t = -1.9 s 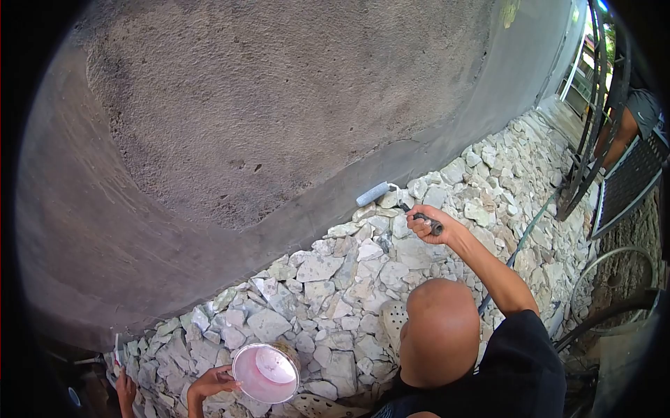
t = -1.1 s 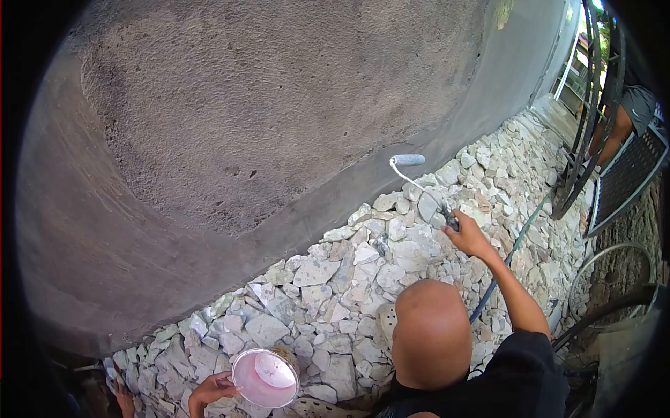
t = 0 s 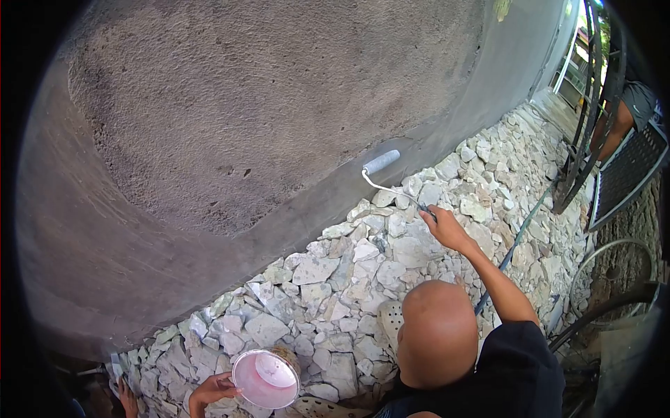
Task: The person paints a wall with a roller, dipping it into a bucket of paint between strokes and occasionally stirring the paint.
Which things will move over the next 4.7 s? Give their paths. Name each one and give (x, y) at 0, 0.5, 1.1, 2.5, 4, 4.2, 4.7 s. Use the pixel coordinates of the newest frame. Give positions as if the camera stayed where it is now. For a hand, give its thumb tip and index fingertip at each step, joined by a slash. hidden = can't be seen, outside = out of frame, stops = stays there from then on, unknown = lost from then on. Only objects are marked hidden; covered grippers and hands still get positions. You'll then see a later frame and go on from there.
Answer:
small paint roller: (386, 189) (386, 194) (391, 178) (401, 173) (402, 194) (401, 191) (405, 186)
right hand: (424, 213)/(430, 217) (422, 216)/(426, 220) (428, 206)/(432, 213) (439, 199)/(443, 203) (424, 210)/(428, 219) (430, 207)/(434, 211) (434, 208)/(437, 210)

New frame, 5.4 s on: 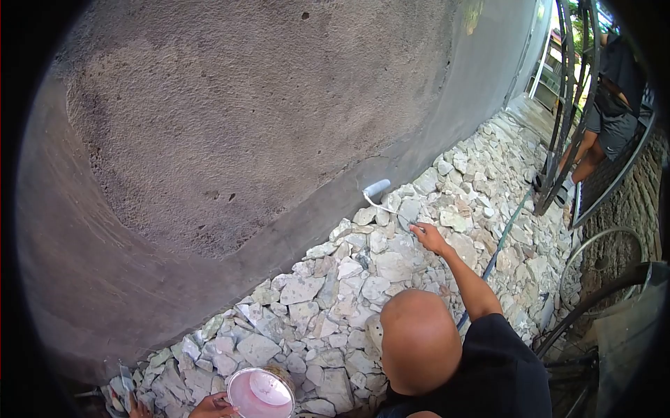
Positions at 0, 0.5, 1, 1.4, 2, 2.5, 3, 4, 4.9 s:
small paint roller: (383, 208) (388, 194) (383, 184) (349, 231) (302, 304) (226, 369) (243, 380) (276, 362) (275, 359)
small plastic paint bucket: (262, 393) (261, 392) (262, 389) (265, 376) (259, 375) (231, 365) (233, 369) (264, 356) (264, 353)
left hand: (232, 412)/(233, 394) (233, 411)/(233, 393) (233, 404)/(233, 387) (236, 378)/(237, 359) (226, 386)/(222, 366) (209, 375)/(205, 365) (215, 382)/(210, 370) (237, 371)/(230, 352) (233, 367)/(235, 363)
right hand: (411, 227)/(414, 232) (416, 216)/(419, 221) (409, 215)/(412, 218) (382, 256)/(385, 260) (367, 279)/(372, 266) (251, 320)/(242, 317) (264, 348)/(264, 341) (297, 340)/(288, 338) (301, 336)/(290, 337)

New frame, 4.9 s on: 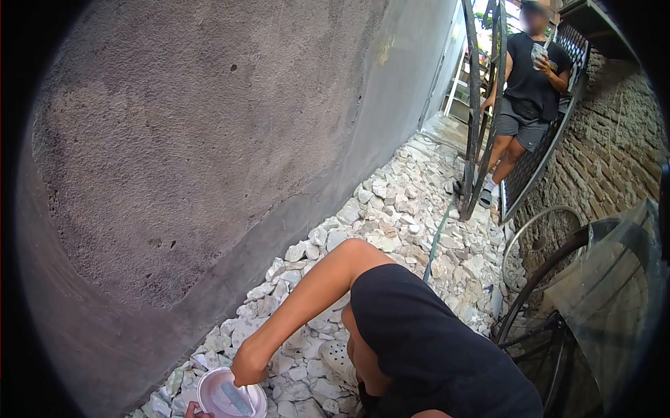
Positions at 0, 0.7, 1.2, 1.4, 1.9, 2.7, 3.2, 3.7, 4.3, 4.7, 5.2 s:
small paint roller: (244, 399) (243, 400) (235, 407) (233, 409) (227, 408) (211, 392) (210, 392) (224, 392) (211, 394) (225, 394) (210, 394)
right hand: (261, 372)/(251, 375) (264, 374)/(253, 375) (253, 374)/(242, 380) (253, 372)/(238, 380) (248, 374)/(233, 377) (236, 385)/(224, 382) (255, 384)/(235, 387) (269, 394)/(251, 394) (254, 387)/(238, 387) (273, 403)/(271, 401) (253, 390)/(239, 390)

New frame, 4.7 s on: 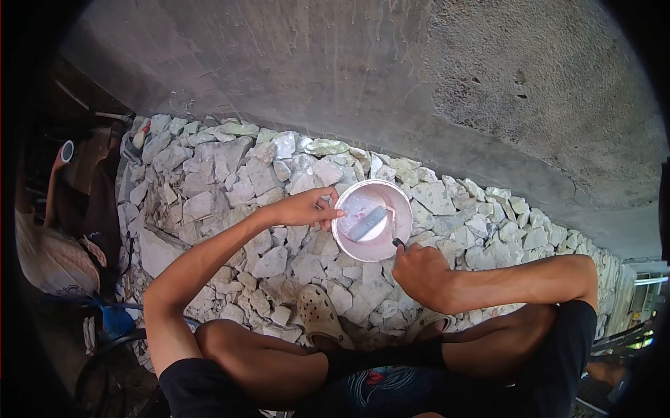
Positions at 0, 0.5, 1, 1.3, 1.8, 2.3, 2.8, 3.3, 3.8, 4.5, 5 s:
small paint roller: (389, 219) (383, 206) (387, 223) (378, 228) (402, 238) (403, 271) (422, 251) (413, 258) (396, 255) (391, 247) (392, 247)
small plastic paint bucket: (372, 219) (372, 220) (371, 220) (369, 222) (373, 222) (382, 252) (379, 253) (387, 250) (376, 233) (369, 223) (371, 223)
left hand: (343, 213)/(336, 212) (344, 213)/(336, 212) (345, 214)/(336, 213) (340, 213)/(333, 214) (324, 196)/(323, 222) (358, 232)/(345, 240) (362, 245)/(351, 242) (377, 251)/(364, 245) (355, 222)/(347, 215) (341, 209)/(338, 205) (343, 210)/(338, 205)
right hand: (415, 277)/(412, 272) (425, 253)/(414, 236) (412, 280)/(413, 278) (430, 234)/(427, 228) (484, 232)/(478, 225) (454, 290)/(453, 287) (494, 265)/(492, 264) (466, 277)/(462, 279) (470, 275)/(467, 276) (452, 262)/(445, 262) (444, 260)/(447, 257)

